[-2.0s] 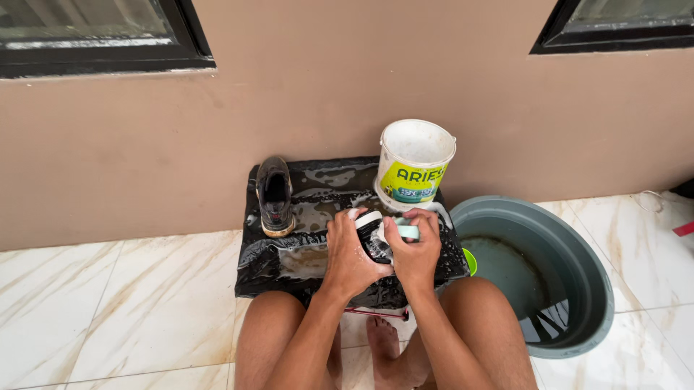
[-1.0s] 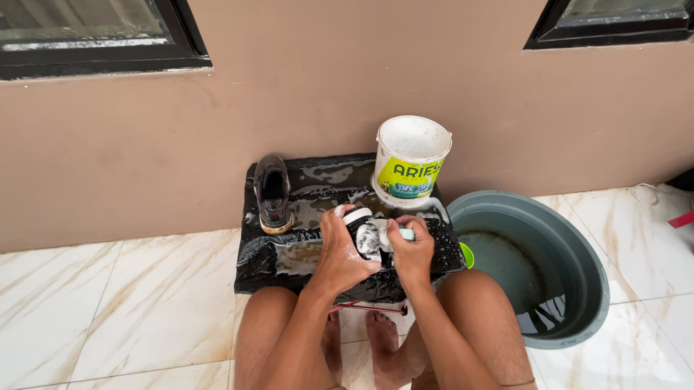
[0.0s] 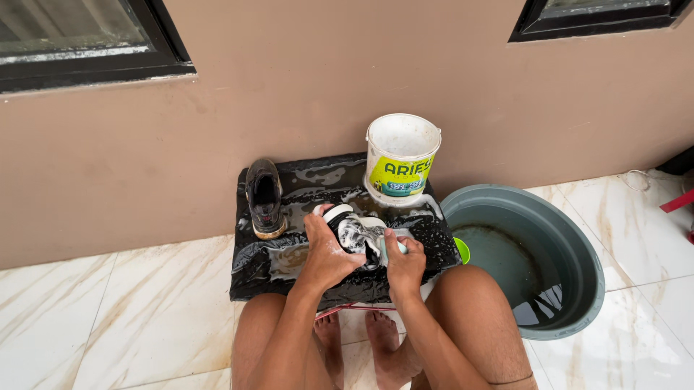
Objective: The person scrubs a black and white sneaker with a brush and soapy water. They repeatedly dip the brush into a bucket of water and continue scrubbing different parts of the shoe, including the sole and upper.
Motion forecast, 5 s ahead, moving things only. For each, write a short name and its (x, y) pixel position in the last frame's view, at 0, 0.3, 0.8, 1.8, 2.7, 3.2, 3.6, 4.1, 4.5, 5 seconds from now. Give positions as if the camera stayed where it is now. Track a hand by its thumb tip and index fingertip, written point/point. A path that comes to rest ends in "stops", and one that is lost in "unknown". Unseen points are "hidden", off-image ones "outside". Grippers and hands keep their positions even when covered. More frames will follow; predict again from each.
black and white sneaker: (355, 234) (352, 231) (355, 235) (359, 236) (352, 246) (351, 250) (354, 247) (370, 229) (372, 238) (368, 235)
mint green scrub brush: (395, 245) (387, 247) (390, 249) (389, 247) (389, 257) (391, 250) (383, 236) (378, 246) (403, 235) (399, 241)
left hand: (362, 259)/(330, 205) (361, 253)/(330, 202) (363, 256)/(331, 204) (369, 260)/(336, 207) (346, 271)/(336, 210) (343, 274)/(340, 214) (363, 274)/(348, 209) (392, 271)/(373, 202) (390, 266)/(372, 202) (378, 267)/(356, 194)
right hand: (388, 232)/(393, 254) (382, 229)/(384, 250) (387, 236)/(390, 254) (392, 234)/(391, 255) (384, 245)/(389, 262) (393, 233)/(393, 252) (376, 225)/(383, 229) (358, 239)/(373, 246) (398, 223)/(404, 245) (397, 228)/(400, 251)

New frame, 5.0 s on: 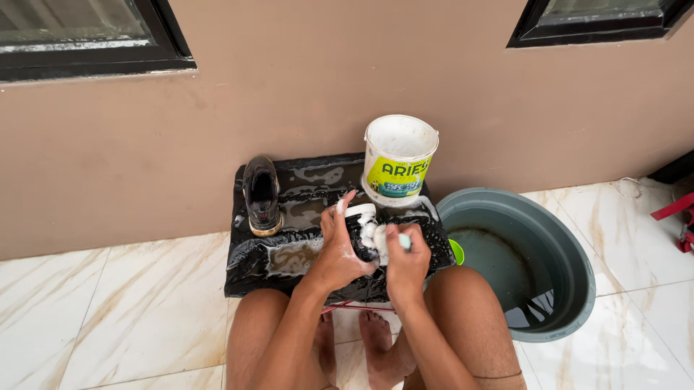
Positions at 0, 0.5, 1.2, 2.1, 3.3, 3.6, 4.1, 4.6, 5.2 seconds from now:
black and white sneaker: (364, 233) (364, 228) (362, 229) (359, 224) (357, 206) (363, 215) (359, 216) (359, 214) (368, 234)
mint green scrub brush: (395, 239) (395, 246) (378, 258) (387, 216) (375, 225) (392, 209) (391, 211) (390, 215) (392, 210)
left hand: (374, 265)/(354, 192) (363, 249)/(355, 200) (370, 260)/(353, 198) (376, 248)/(346, 192) (368, 226)/(343, 182) (372, 232)/(348, 184) (367, 238)/(343, 187) (371, 235)/(342, 186) (368, 260)/(367, 199)
right hand: (394, 227)/(396, 249) (383, 239)/(401, 250) (365, 250)/(379, 267) (379, 205)/(394, 218) (370, 215)/(378, 232) (390, 197)/(397, 212) (388, 201)/(394, 218) (387, 204)/(396, 221) (391, 189)/(392, 209)

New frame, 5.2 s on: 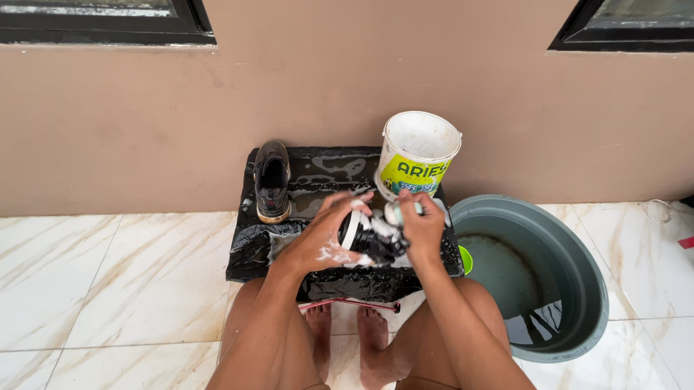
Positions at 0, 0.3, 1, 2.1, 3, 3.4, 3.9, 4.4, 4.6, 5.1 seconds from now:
black and white sneaker: (372, 236) (368, 221) (366, 233) (388, 253) (376, 248) (367, 228) (354, 221) (346, 218) stops
mint green scrub brush: (400, 212) (409, 217) (378, 245) (408, 214) (400, 226) (405, 213) (385, 213) (368, 224) (356, 240) (363, 229)
left hand: (369, 263)/(374, 199) (372, 241)/(349, 198) (402, 265)/(374, 230) (392, 274)/(379, 241) (388, 265)/(370, 232) (370, 250)/(346, 215) (324, 209)/(327, 211) (321, 210)/(321, 210) (317, 211)/(318, 211) (324, 215)/(323, 214)
right hand: (401, 190)/(400, 211) (403, 199)/(414, 218) (370, 235)/(373, 246) (408, 207)/(410, 222) (400, 213)/(405, 233) (416, 199)/(411, 219) (395, 207)/(390, 221) (375, 219)/(370, 238) (359, 236)/(359, 252) (373, 220)/(370, 245)

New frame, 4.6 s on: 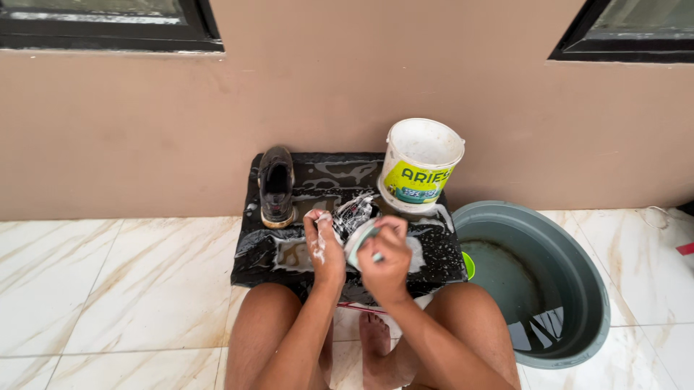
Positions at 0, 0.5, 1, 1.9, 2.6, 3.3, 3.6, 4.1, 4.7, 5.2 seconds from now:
black and white sneaker: (350, 220) (354, 221) (351, 225) (356, 227) (366, 234) (369, 237) (363, 230) (363, 222) (358, 215) (358, 215)
mint green scrub brush: (363, 244) (370, 233) (367, 235) (379, 235) (386, 243) (402, 228) (387, 241) (380, 232) (376, 236) (378, 222)
left hand: (324, 215)/(325, 215) (331, 219)/(330, 218) (324, 224)/(325, 221) (331, 222)/(331, 219) (342, 225)/(341, 221) (341, 228)/(344, 222) (336, 220)/(339, 216) (343, 216)/(343, 211) (335, 216)/(331, 213) (345, 223)/(343, 219)
right hand: (367, 239)/(367, 255) (380, 224)/(377, 249) (386, 225)/(377, 243) (396, 220)/(389, 226) (403, 230)/(395, 232) (418, 197)/(402, 207) (413, 218)/(390, 242) (417, 215)/(390, 241) (372, 224)/(376, 235) (371, 207)/(378, 216)

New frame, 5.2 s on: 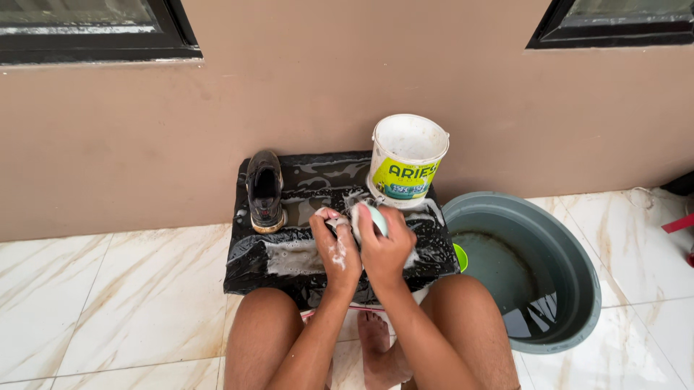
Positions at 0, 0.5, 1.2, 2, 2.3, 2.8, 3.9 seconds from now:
mint green scrub brush: (370, 220) (365, 221) (376, 234) (376, 238) (375, 232) (369, 237) (369, 246)
left hand: (337, 223)/(335, 219) (336, 222)/(334, 218) (328, 219)/(328, 217) (329, 222)/(328, 216) (331, 217)/(333, 213) (333, 208)/(335, 204) (325, 214)/(328, 210)
right hand: (362, 205)/(369, 214) (361, 201)/(364, 225) (384, 218)/(382, 241) (386, 222)/(380, 245) (396, 218)/(379, 238) (378, 234)/(370, 247) (386, 225)/(373, 248)

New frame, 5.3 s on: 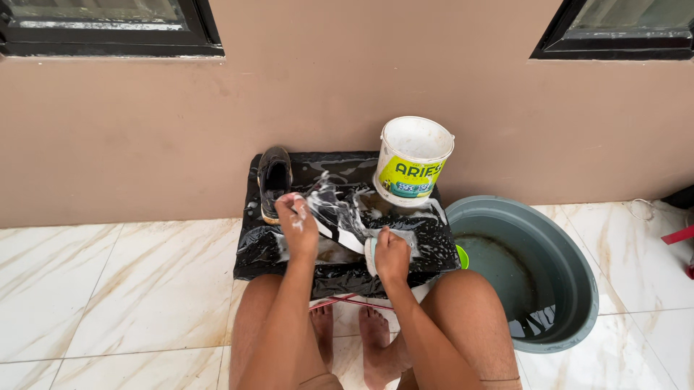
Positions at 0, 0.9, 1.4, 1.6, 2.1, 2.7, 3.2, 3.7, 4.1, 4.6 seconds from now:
black and white sneaker: (334, 222) (359, 242) (359, 242) (359, 242) (360, 243) (371, 239) (366, 246) (373, 245) (370, 244) (366, 245)
mint green scrub brush: (372, 255) (432, 135) (426, 141) (423, 144) (417, 151) (399, 238) (386, 236) (395, 231) stops
left hand: (300, 200)/(297, 197) (337, 208)/(313, 203) (336, 207)/(320, 195) (344, 202)/(329, 208) (341, 253)/(328, 231) (370, 254)/(350, 221) (367, 230)/(356, 239) (368, 226)/(359, 245) (365, 227)/(363, 235) (352, 221)/(348, 228)
right hand: (389, 230)/(383, 254) (432, 124)/(437, 122) (415, 169)/(414, 167) (405, 171)/(404, 174) (414, 144)/(414, 138) (404, 215)/(405, 223) (386, 215)/(386, 220) (395, 208)/(396, 215) (389, 207)/(392, 213) (388, 228)/(388, 232)

